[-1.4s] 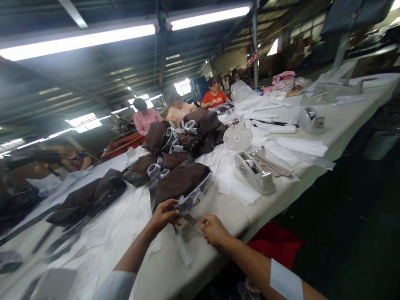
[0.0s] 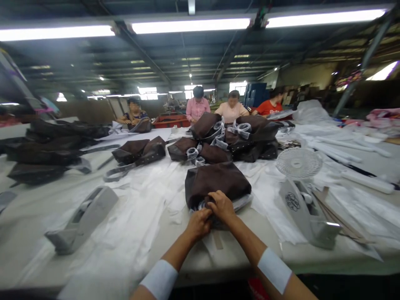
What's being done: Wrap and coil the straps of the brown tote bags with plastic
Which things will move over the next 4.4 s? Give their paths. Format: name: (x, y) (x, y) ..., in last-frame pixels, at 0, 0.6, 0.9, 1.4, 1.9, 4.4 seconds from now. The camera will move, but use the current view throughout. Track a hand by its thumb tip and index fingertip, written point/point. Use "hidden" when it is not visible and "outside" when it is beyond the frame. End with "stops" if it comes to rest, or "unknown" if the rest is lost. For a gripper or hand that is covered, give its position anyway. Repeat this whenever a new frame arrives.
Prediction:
left hand: (209, 221)/(215, 216) (213, 225)/(214, 220) (214, 223)/(216, 213) (209, 220)/(212, 211) (210, 218)/(212, 217) (212, 212)/(210, 214)
right hand: (210, 201)/(208, 195) (213, 209)/(213, 207) (218, 217)/(213, 201) (216, 217)/(210, 204) (216, 243)/(215, 240) (216, 213)/(214, 214)

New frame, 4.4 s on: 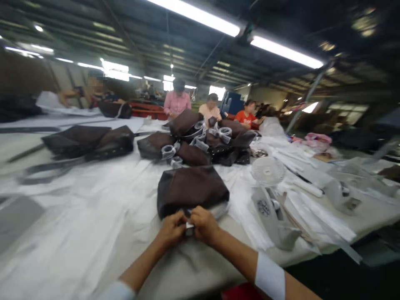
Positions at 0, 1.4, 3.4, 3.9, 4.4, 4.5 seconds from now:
brown tote bag: (192, 191) (194, 195) hidden (189, 196) (190, 197) (186, 197)
right hand: (192, 228)/(190, 229) (179, 229)/(177, 221) (281, 208)/(283, 212) (288, 211)/(289, 216) (301, 235)/(309, 247) (298, 241)/(307, 255)

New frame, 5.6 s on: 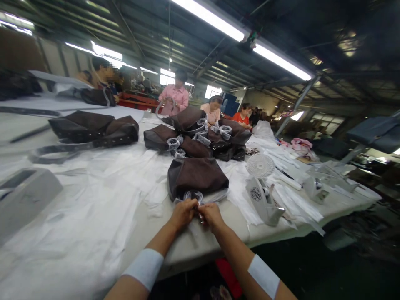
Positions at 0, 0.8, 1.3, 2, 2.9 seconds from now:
brown tote bag: (198, 178) (197, 180) (198, 179) (205, 177) (219, 169)
left hand: (194, 211)/(197, 209) (195, 210)/(197, 209) (196, 209)/(199, 205) (208, 206)/(206, 200) (218, 180)/(211, 180)
right hand: (197, 207)/(199, 213) (200, 212)/(203, 214) (201, 216)/(202, 216) (204, 213)/(205, 215) (216, 187)/(212, 189)

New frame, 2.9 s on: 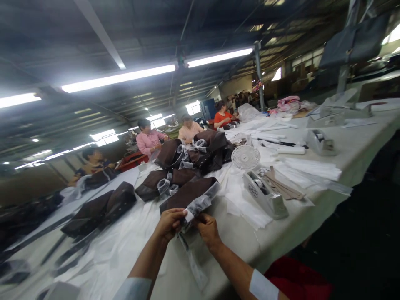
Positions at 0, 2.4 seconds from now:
brown tote bag: (189, 197) (188, 212)
left hand: (187, 211)/(187, 212) (195, 240)/(195, 241)

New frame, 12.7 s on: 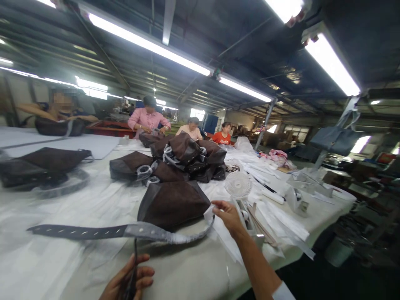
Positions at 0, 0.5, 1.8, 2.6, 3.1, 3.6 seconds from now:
brown tote bag: (173, 205) (176, 209) (177, 214) (177, 215) (180, 213) (182, 212)
small translucent plastic sleeve: (211, 216) outside outside outside outside outside
left hand: (144, 260)/(147, 256) (145, 274)/(147, 260) (152, 287)/(156, 276) outside/(168, 273) outside/(171, 268) outside/(177, 275)
right hand: (212, 208)/(211, 202) outside/(159, 295) outside outside outside outside

